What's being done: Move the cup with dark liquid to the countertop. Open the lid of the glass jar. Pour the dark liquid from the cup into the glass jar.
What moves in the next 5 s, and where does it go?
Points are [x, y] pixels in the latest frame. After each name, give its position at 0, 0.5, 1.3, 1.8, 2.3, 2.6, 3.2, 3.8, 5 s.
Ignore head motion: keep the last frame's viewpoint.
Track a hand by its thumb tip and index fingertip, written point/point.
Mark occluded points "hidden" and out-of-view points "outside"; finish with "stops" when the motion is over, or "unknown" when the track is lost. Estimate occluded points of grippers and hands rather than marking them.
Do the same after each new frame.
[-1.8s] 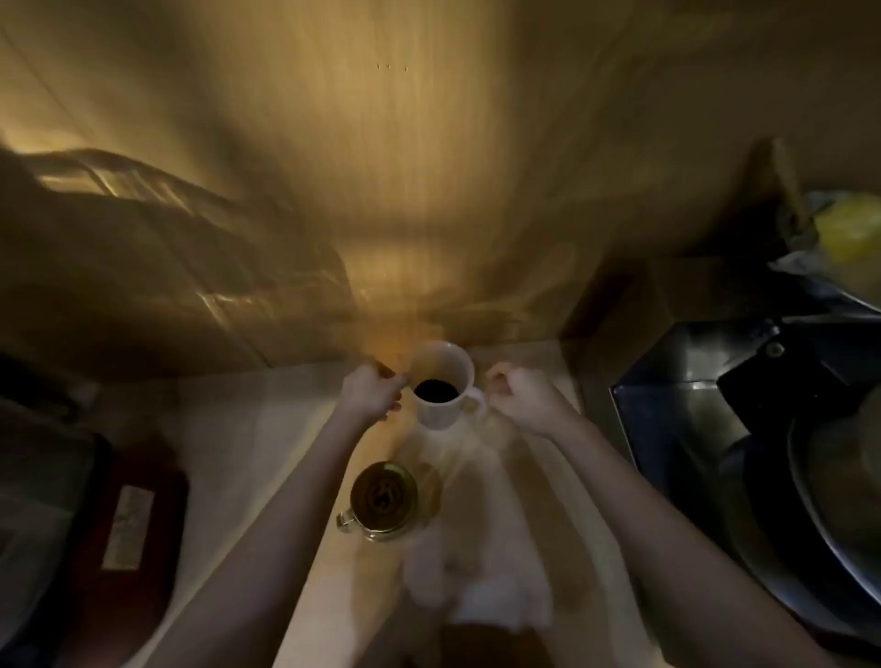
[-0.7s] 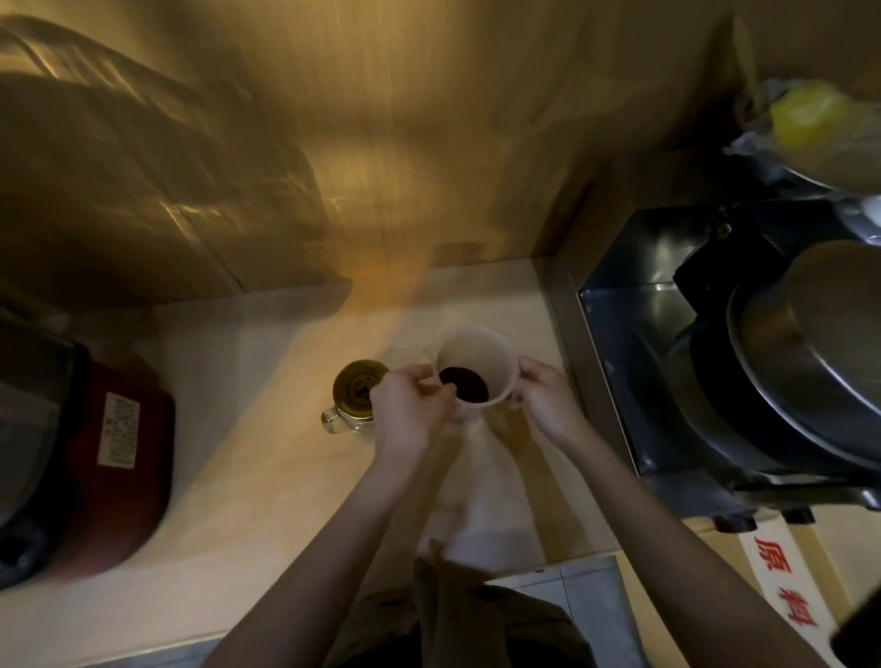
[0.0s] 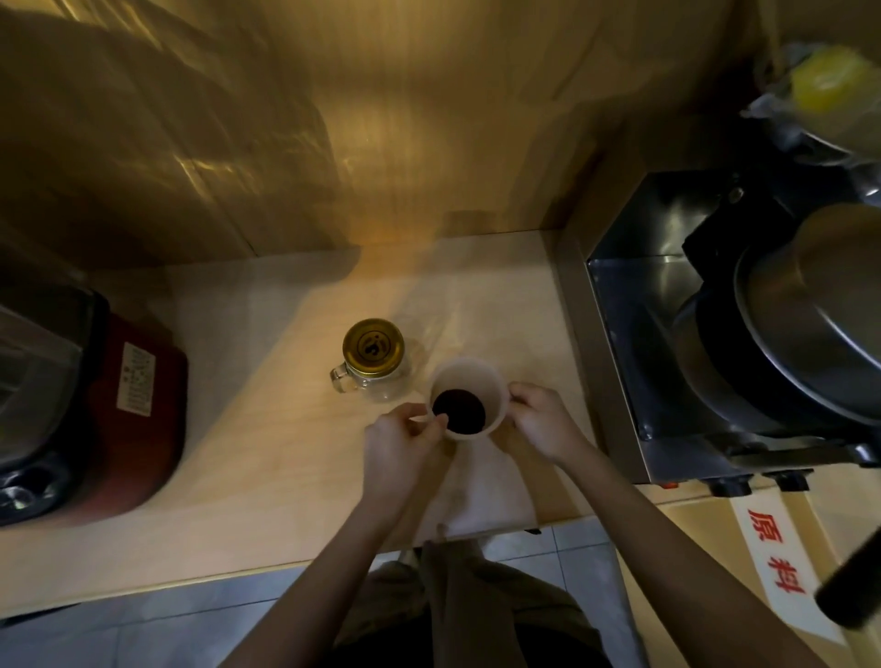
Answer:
translucent plastic measuring cup: [467, 401] [468, 407] [468, 407] [468, 407] [468, 407] [468, 407] [468, 403] [470, 395] [440, 242]
gold metal jar lid: [373, 347] [373, 347] [409, 290] [431, 318] [433, 332] stops
left hand: [442, 413]/[435, 409] [367, 398]/[331, 351] [388, 386]/[352, 334] [390, 388]/[353, 335] [390, 388]/[351, 333] [362, 394]/[340, 350] [342, 362]/[352, 372] [358, 347]/[363, 377] [329, 314]/[333, 356]
right hand: [503, 404]/[498, 417] [374, 358]/[382, 295] [391, 324]/[399, 262] [425, 345]/[436, 299] [432, 357]/[445, 305] [471, 328]/[467, 325] [514, 389]/[492, 398] [524, 362]/[519, 395] [380, 202]/[423, 240]

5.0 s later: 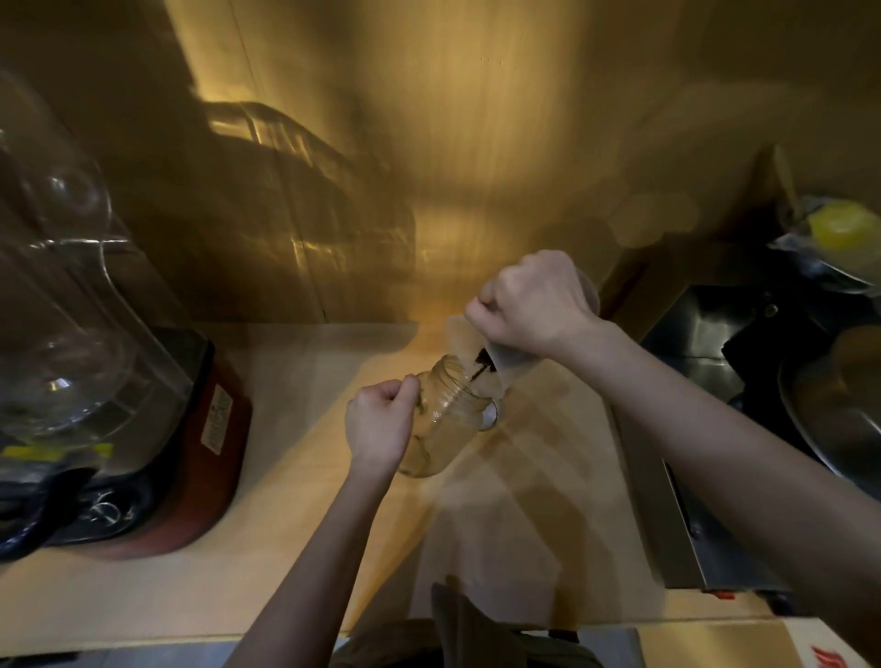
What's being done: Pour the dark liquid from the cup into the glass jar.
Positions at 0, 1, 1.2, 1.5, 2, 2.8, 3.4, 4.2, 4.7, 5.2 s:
translucent plastic measuring cup: [523, 324] [522, 308] [523, 303] [522, 301] [520, 294] [522, 279] [519, 272] [518, 265] [518, 261] [516, 258]
glass jar with handle: [443, 417] [455, 405] [456, 403] [456, 398] [456, 395] [459, 389] [459, 386] stops
left hand: [410, 376]/[410, 414] [419, 373]/[413, 411] [420, 369]/[415, 410] [419, 365]/[418, 400] [421, 360]/[417, 398] [419, 350]/[420, 387] [419, 347]/[423, 381] [419, 342]/[422, 380] [422, 341]/[421, 383] [420, 341]/[420, 375]
right hand: [477, 288]/[509, 321] [460, 280]/[497, 304] [455, 280]/[494, 307] [462, 274]/[499, 297] [466, 273]/[503, 294] [467, 269]/[510, 292] [477, 263]/[512, 288] [478, 262]/[511, 283] stops

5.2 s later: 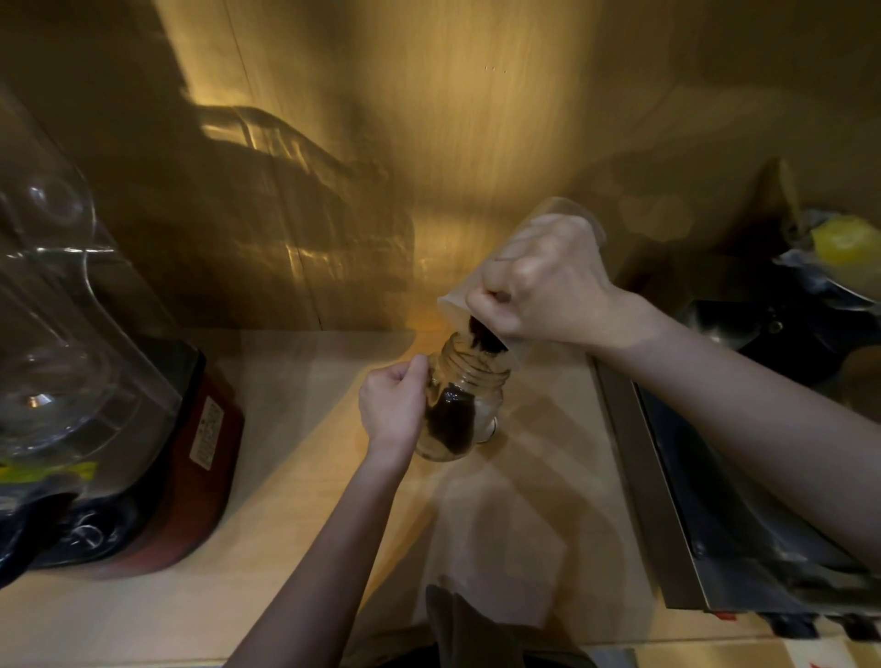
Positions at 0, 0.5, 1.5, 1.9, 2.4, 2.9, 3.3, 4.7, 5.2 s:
translucent plastic measuring cup: [522, 278] [518, 276] [516, 264] [517, 267] [515, 263] [515, 258] stops

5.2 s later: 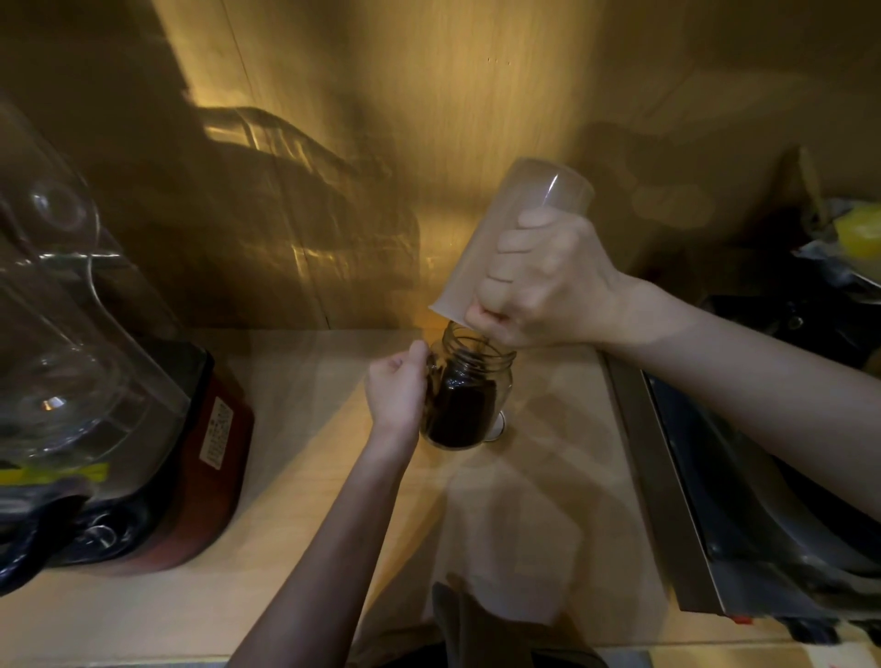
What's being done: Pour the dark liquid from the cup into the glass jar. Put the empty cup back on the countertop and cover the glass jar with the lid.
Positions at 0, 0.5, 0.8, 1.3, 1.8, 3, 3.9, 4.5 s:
translucent plastic measuring cup: [520, 252] [522, 256] [514, 323] [522, 366] [479, 340] [475, 348] stops
glass jar with handle: [467, 386] [465, 387] [444, 403] [441, 450] [435, 463] [433, 451] [425, 451] [421, 451]
gold metal jar lid: [494, 426] [494, 426] [494, 426] [494, 426] [494, 426] [483, 419] [440, 425] [428, 438]

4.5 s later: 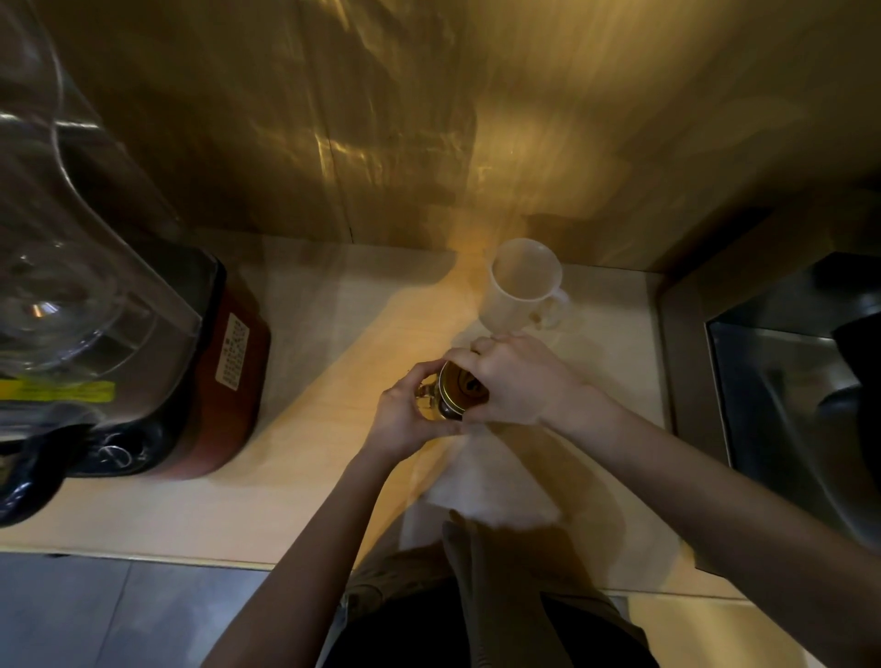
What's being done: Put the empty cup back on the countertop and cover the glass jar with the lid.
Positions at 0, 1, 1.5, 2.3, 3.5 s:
right hand: [455, 410]/[444, 345] [475, 415]/[443, 346] [479, 411]/[442, 335] [462, 420]/[466, 352] [454, 418]/[458, 346]

